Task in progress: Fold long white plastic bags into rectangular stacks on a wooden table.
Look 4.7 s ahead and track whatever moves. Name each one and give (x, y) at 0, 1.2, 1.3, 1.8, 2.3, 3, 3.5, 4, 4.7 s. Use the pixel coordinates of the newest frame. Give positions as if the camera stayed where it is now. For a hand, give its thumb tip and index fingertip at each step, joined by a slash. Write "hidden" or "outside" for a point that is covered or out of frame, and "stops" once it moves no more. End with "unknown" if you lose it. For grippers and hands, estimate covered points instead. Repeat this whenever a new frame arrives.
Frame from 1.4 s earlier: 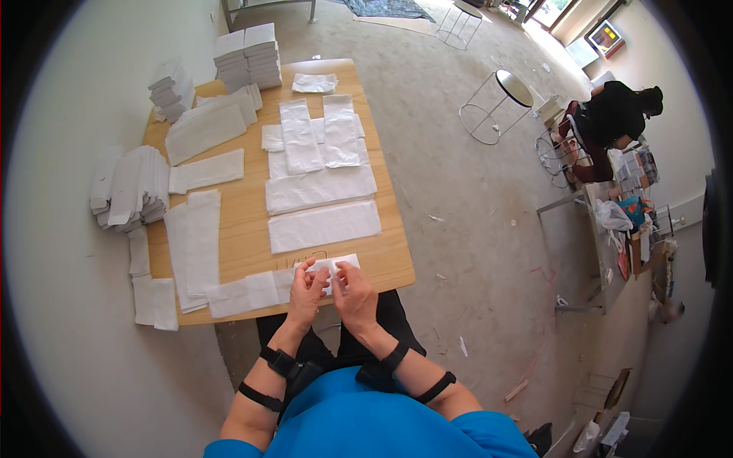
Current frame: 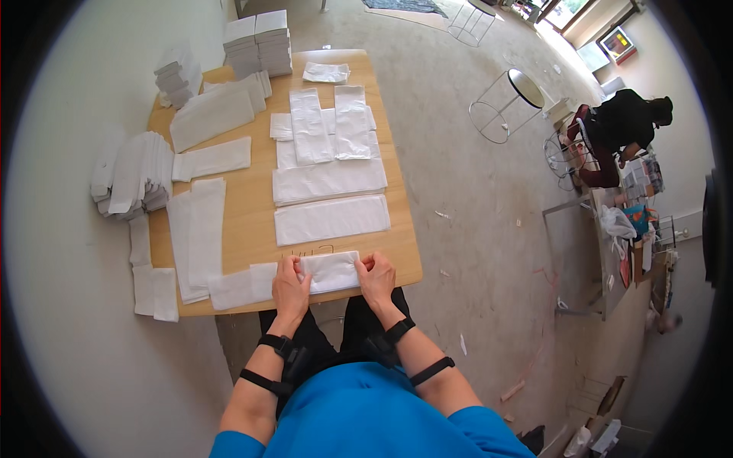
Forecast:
partly folded white plastic bag: (312, 277) (297, 277) (304, 274) (348, 267) (349, 268) (336, 269) (350, 269) stops
left hand: (304, 271)/(297, 262) (255, 291)/(249, 298) (297, 296)/(289, 296) (324, 307)/(309, 273) (315, 306)/(299, 276) (315, 309)/(297, 278) (312, 308)/(293, 279) (310, 309)/(292, 279) (302, 291)/(289, 276)
right hand: (359, 261)/(365, 264) (314, 301)/(318, 292) (306, 292)/(308, 284) (402, 257)/(397, 258) (399, 258)/(395, 261) (370, 265)/(362, 265) (400, 262)/(397, 264) (411, 259)/(418, 260) (324, 270)/(321, 265)

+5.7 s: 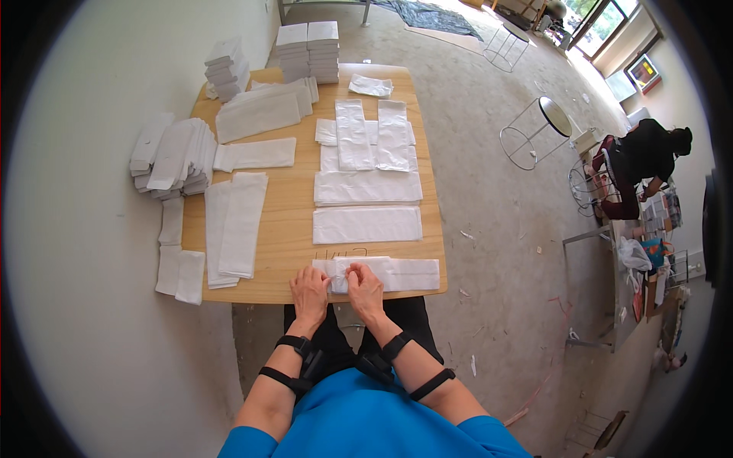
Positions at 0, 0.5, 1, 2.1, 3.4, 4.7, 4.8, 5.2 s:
partly folded white plastic bag: (380, 274) (376, 272) (384, 272) (368, 275) (363, 274) (383, 273) stops
left hand: (328, 280)/(323, 279) (307, 268)/(308, 271) (344, 286)/(325, 272) (327, 295)/(297, 262) (294, 283)/(278, 279) (341, 284)/(340, 278) (341, 282)/(341, 277) (335, 283)/(331, 278)
right hand: (353, 271)/(352, 267) (355, 269)/(353, 266) (368, 271)/(368, 276) (359, 306)/(352, 256) (344, 285)/(345, 274) (376, 268)/(381, 272) stops

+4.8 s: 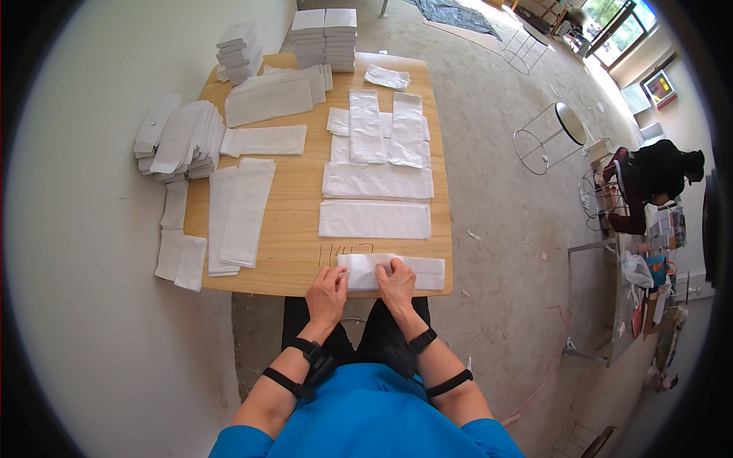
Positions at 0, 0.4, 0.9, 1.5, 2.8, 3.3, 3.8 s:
left hand: (344, 277)/(344, 271) (338, 277)/(334, 272) (341, 291)/(337, 289) (342, 269)/(341, 267) (345, 269)/(344, 267) (350, 283)/(349, 279) (336, 274)/(332, 274)
right hand: (380, 264)/(386, 271) (381, 264)/(388, 271) (380, 264)/(387, 271) (362, 282)/(366, 269) (354, 297)/(353, 291) (403, 274)/(401, 270) (396, 268)/(404, 266)

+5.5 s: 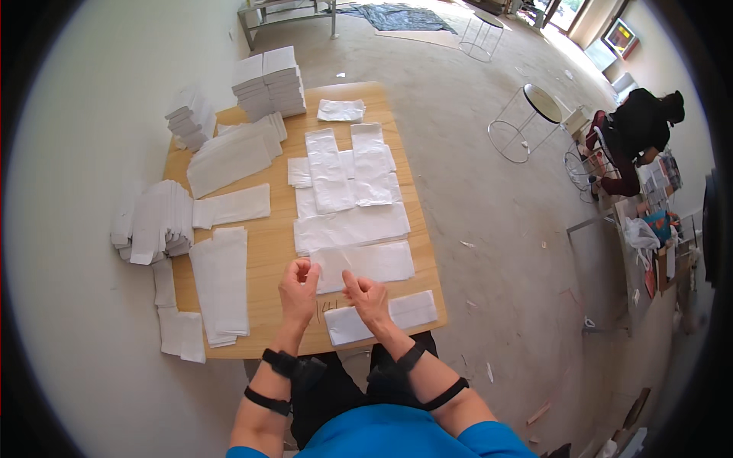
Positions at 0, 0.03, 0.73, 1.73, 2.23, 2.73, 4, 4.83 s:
partly folded white plastic bag: (384, 317) (384, 317) (384, 317) (384, 317) (384, 317) (403, 315) stops
long white plastic bag: (360, 264) (360, 265) (330, 333) (334, 324) (325, 325) (321, 326) stops
left hand: (317, 267)/(313, 272) (317, 268)/(316, 272) (272, 336)/(271, 339) (278, 326)/(274, 324) (367, 315)/(369, 317) (370, 317)/(369, 319) (368, 313)/(367, 318) (362, 308)/(365, 318)
right hand: (346, 274)/(347, 283) (352, 274)/(342, 286) (386, 319)/(385, 320) (384, 309)/(392, 309) (382, 312)/(388, 312) (377, 319)/(380, 319) stops

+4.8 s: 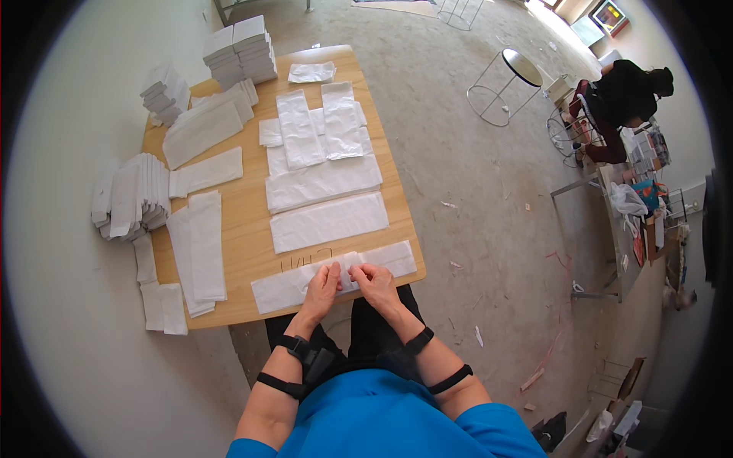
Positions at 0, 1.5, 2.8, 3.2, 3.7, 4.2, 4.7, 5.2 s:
right hand: (352, 270)/(355, 274) (360, 272)/(365, 265) (348, 267)/(352, 269) (346, 269)/(349, 271) (362, 259)/(366, 255) (347, 265)/(349, 260) (357, 258)/(360, 253) (377, 266)/(368, 257)

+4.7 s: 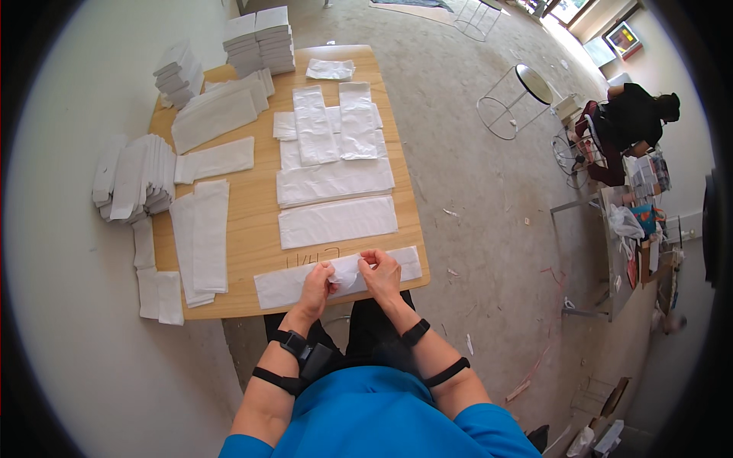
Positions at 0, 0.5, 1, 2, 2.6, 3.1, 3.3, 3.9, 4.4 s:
partly folded white plastic bag: (360, 269) (359, 271) (323, 278) (329, 278) (326, 278) (331, 278) (328, 278) (334, 278) (308, 283)
left hand: (331, 266)/(335, 268) (331, 266)/(333, 269) (227, 277)/(233, 274) (357, 287)/(357, 260) (319, 278)/(302, 264) (314, 273)/(296, 260) (298, 269)/(287, 260) (319, 278)/(321, 273) (227, 305)/(213, 312)
right hand: (361, 260)/(364, 255) (381, 269)/(372, 259) (361, 267)/(358, 262) (408, 261)/(416, 256) (344, 283)/(348, 272) (365, 262)/(369, 265) (365, 262)/(369, 265) (356, 270)/(358, 266) (365, 261)/(368, 265)

